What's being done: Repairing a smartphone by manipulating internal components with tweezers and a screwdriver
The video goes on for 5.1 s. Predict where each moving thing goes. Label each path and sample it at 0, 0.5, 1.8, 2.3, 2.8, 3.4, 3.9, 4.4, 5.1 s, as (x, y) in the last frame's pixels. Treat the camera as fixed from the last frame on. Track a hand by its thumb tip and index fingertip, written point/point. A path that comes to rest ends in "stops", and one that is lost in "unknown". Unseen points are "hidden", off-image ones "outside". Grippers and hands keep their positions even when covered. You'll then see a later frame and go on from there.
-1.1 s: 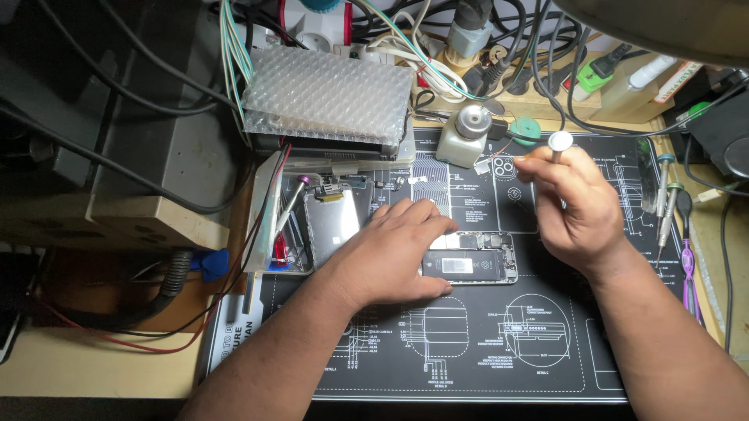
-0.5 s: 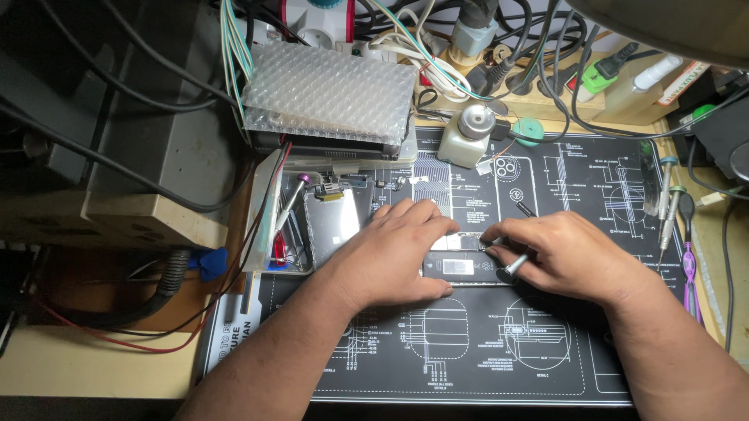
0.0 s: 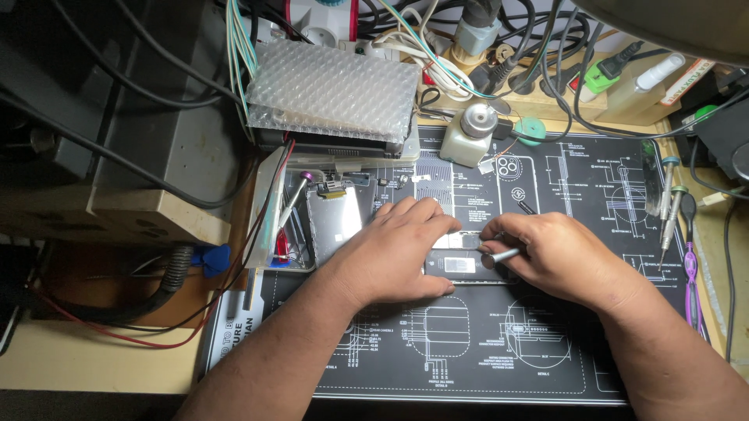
silver precision screwdriver: (501, 256) (516, 237) (512, 184) (524, 251) (511, 245) (503, 232) (515, 235) (530, 240) (521, 264)
right hand: (491, 251)/(488, 240) (496, 247)/(500, 241) (510, 191)/(505, 186) (518, 249)/(491, 240) (509, 246)/(489, 241) (507, 239)/(501, 234) (504, 237)/(495, 225) (525, 243)/(500, 233) (500, 264)/(486, 249)

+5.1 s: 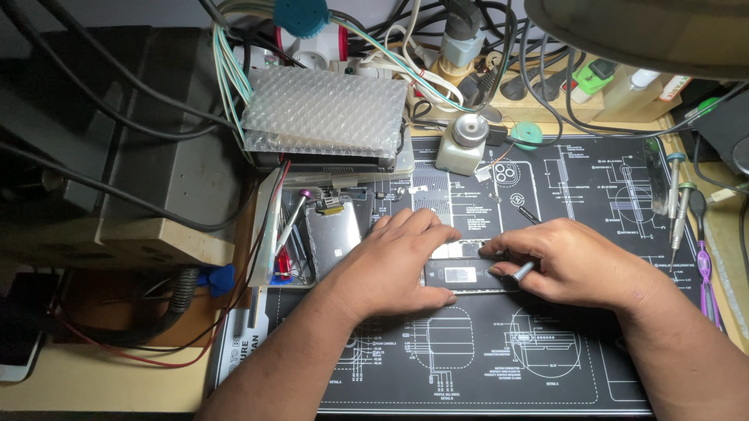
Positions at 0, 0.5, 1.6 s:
silver precision screwdriver: (522, 271) (498, 273) (524, 279)
right hand: (500, 273)/(486, 258) (488, 262)/(493, 256) (517, 274)/(484, 257)

